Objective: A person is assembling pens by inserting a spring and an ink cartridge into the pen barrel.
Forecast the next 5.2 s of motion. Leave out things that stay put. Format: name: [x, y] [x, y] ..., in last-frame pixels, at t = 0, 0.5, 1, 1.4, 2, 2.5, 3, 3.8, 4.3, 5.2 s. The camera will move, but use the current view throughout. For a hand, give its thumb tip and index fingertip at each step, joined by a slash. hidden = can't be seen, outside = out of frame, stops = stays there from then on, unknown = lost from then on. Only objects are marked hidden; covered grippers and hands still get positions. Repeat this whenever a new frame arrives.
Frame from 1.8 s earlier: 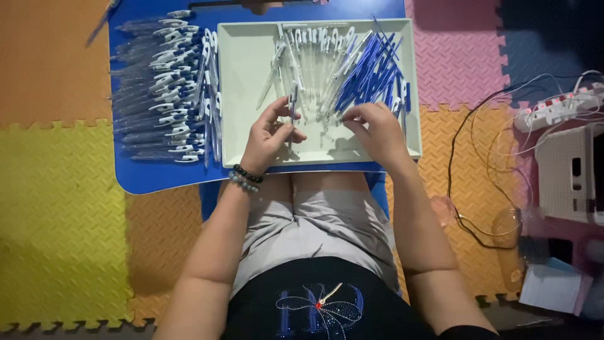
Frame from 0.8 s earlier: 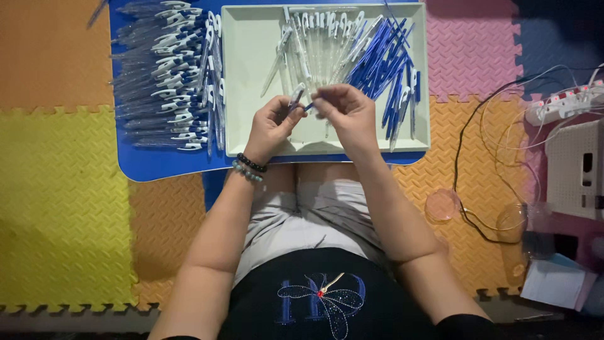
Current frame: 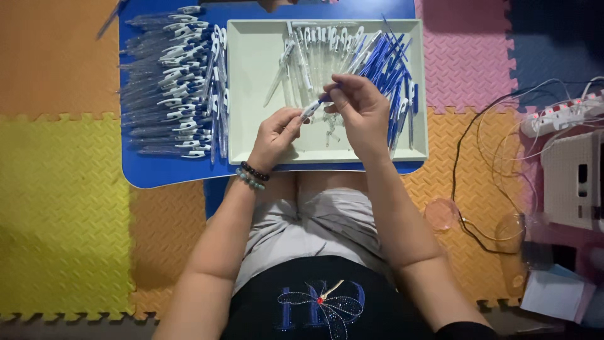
blue pen plunger: [326, 96] [324, 99] [324, 100] [325, 99] [317, 97] [307, 95] [312, 93] [329, 93] [330, 100] [333, 105]
right hand: [331, 90]/[333, 77] [329, 93]/[328, 79] [328, 94]/[326, 82] [331, 91]/[329, 80] [322, 89]/[314, 76] [310, 86]/[298, 73] [314, 86]/[305, 72] [334, 85]/[332, 74] [333, 94]/[337, 85] [337, 104]/[332, 95]

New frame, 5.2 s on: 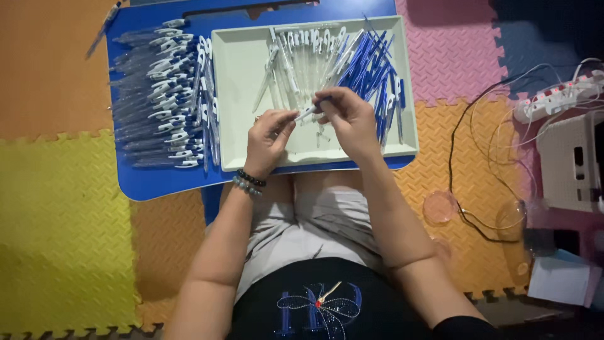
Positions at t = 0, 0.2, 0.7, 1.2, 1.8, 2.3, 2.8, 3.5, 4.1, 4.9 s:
clear pen barrel with white clip: [296, 118] [297, 117] [296, 113] [292, 114] [292, 115] [293, 117] [296, 120] [199, 84] hidden hidden
clear pen barrel with white clip: [264, 80] [264, 80] [264, 80] [264, 80] [264, 80] [264, 80] [264, 80] [264, 80] [264, 80] [300, 110]
left hand: [293, 120]/[297, 112] [293, 118]/[297, 109] [291, 121]/[293, 115] [290, 119]/[292, 113] [291, 118]/[293, 112] [294, 121]/[295, 114] [296, 122]/[299, 116] [235, 90]/[233, 80] [201, 72]/[194, 65] [297, 118]/[301, 107]
right hand: [322, 103]/[317, 94] [320, 100]/[323, 84] [324, 94]/[326, 92] [319, 88]/[320, 85] [316, 95]/[320, 97] [315, 98]/[319, 105] [320, 102]/[324, 109] [346, 94]/[342, 90] [352, 111]/[351, 110] [354, 90]/[348, 90]

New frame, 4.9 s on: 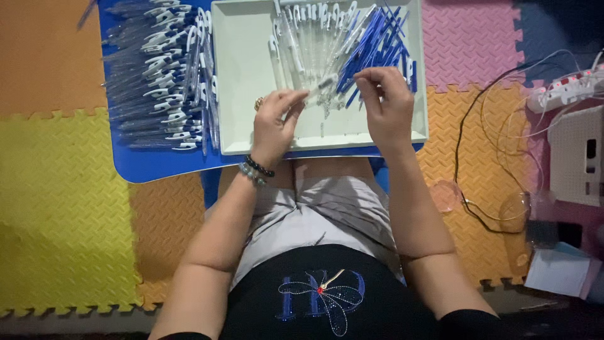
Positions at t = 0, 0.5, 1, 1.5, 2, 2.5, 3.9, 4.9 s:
clear pen barrel with white clip: [307, 94] [313, 101] [313, 99] [297, 89] [294, 85] [300, 93] [291, 91] [306, 99]
left hand: [303, 104]/[308, 91] [305, 110]/[311, 100] [304, 109]/[310, 99] [297, 104]/[298, 92] [288, 104]/[292, 90] [297, 108]/[299, 97] [287, 99]/[290, 89] [298, 112]/[305, 102]
right hand: [366, 74]/[359, 75] [353, 81]/[350, 83] [342, 86]/[338, 80] [377, 80]/[377, 72] [374, 75]/[376, 58] [369, 75]/[377, 52] [314, 112]/[311, 112] [336, 55]/[359, 21]

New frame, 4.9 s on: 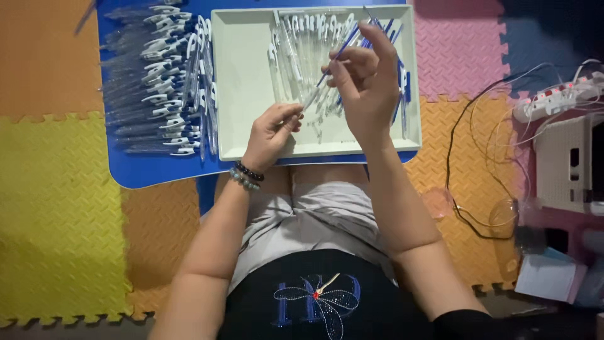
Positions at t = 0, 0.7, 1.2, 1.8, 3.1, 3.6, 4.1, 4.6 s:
clear pen barrel with white clip: [305, 106] [293, 98] [290, 98] [297, 108] [306, 111] stops
blue ink cartridge: [340, 51] [294, 95] [290, 96] [298, 107] [306, 111] stops
blue pen plunger: hidden hidden hidden [356, 84] [333, 84] [332, 88] [328, 88] [325, 90]
left hand: [297, 118]/[303, 109] [288, 111]/[295, 100] [289, 111]/[292, 96] [295, 118]/[301, 104] [303, 126]/[307, 111] stops
right hand: [335, 64]/[359, 32] [401, 69]/[403, 63] [363, 99]/[363, 87] [357, 92]/[355, 79] [340, 79]/[338, 71] [336, 81]/[345, 74] [336, 81]/[335, 72] [328, 82]/[328, 75]

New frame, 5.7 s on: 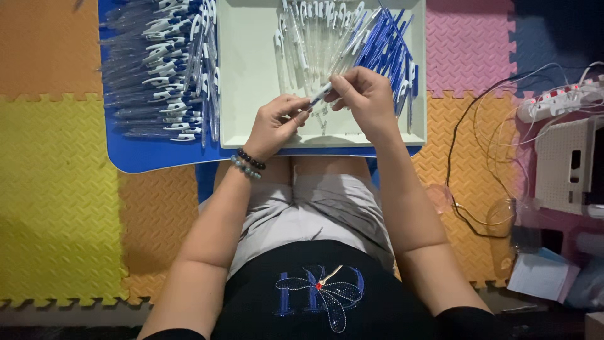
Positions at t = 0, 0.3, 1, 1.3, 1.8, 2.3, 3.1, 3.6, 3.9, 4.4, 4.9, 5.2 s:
clear pen barrel with white clip: [311, 104] [311, 101] [281, 76] [184, 43] hidden hidden hidden hidden hidden hidden hidden hidden
clear pen barrel with white clip: [281, 59] [281, 59] [281, 59] [281, 59] [281, 59] [270, 67] [318, 100] [321, 103] [317, 97] [306, 98] stops
left hand: [308, 109]/[312, 94] [307, 110]/[312, 96] [274, 89]/[276, 75] [184, 56]/[180, 41] [238, 56]/[239, 47] [274, 80]/[265, 60] [314, 111]/[322, 96] [315, 113]/[323, 98] [312, 110]/[318, 94] [305, 104]/[309, 93] [306, 106]/[313, 95] [307, 105]/[313, 97]
right hand: [332, 77]/[332, 83] [335, 76]/[333, 79] [354, 78]/[353, 59] [369, 80]/[364, 72] [343, 106]/[343, 107] [333, 119]/[330, 113] [349, 79]/[359, 74] [351, 84]/[352, 83] [408, 36]/[409, 37] [404, 34]/[408, 34] [341, 77]/[336, 63] [331, 81]/[324, 72]

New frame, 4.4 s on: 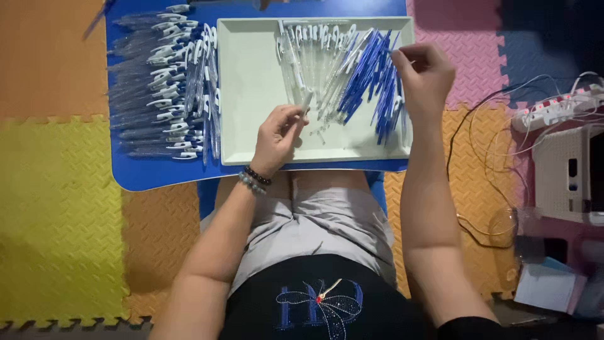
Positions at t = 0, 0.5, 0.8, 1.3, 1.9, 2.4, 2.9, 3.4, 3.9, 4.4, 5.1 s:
blue ink cartridge: hidden hidden hidden [371, 79] [342, 90] [322, 102] [299, 106] [301, 108] [308, 120] stops
blue pen plunger: hidden hidden hidden hidden hidden hidden hidden hidden [353, 80] [340, 87] [338, 92]
left hand: [302, 121]/[305, 110] [303, 123]/[309, 112] [304, 122]/[309, 114] [307, 129]/[313, 117] [309, 130]/[314, 111] [306, 129]/[312, 111] [300, 123]/[302, 102] [301, 126]/[303, 110] [306, 131]/[310, 116] stops
right hand: [393, 53]/[398, 53] [334, 95]/[328, 83] [324, 100]/[318, 92] [381, 64]/[396, 65] [362, 65]/[377, 64] [338, 76]/[334, 72] [372, 95]/[370, 91] [345, 94]/[345, 91] [354, 82]/[360, 67] [341, 84]/[349, 71] [345, 83]/[349, 76]

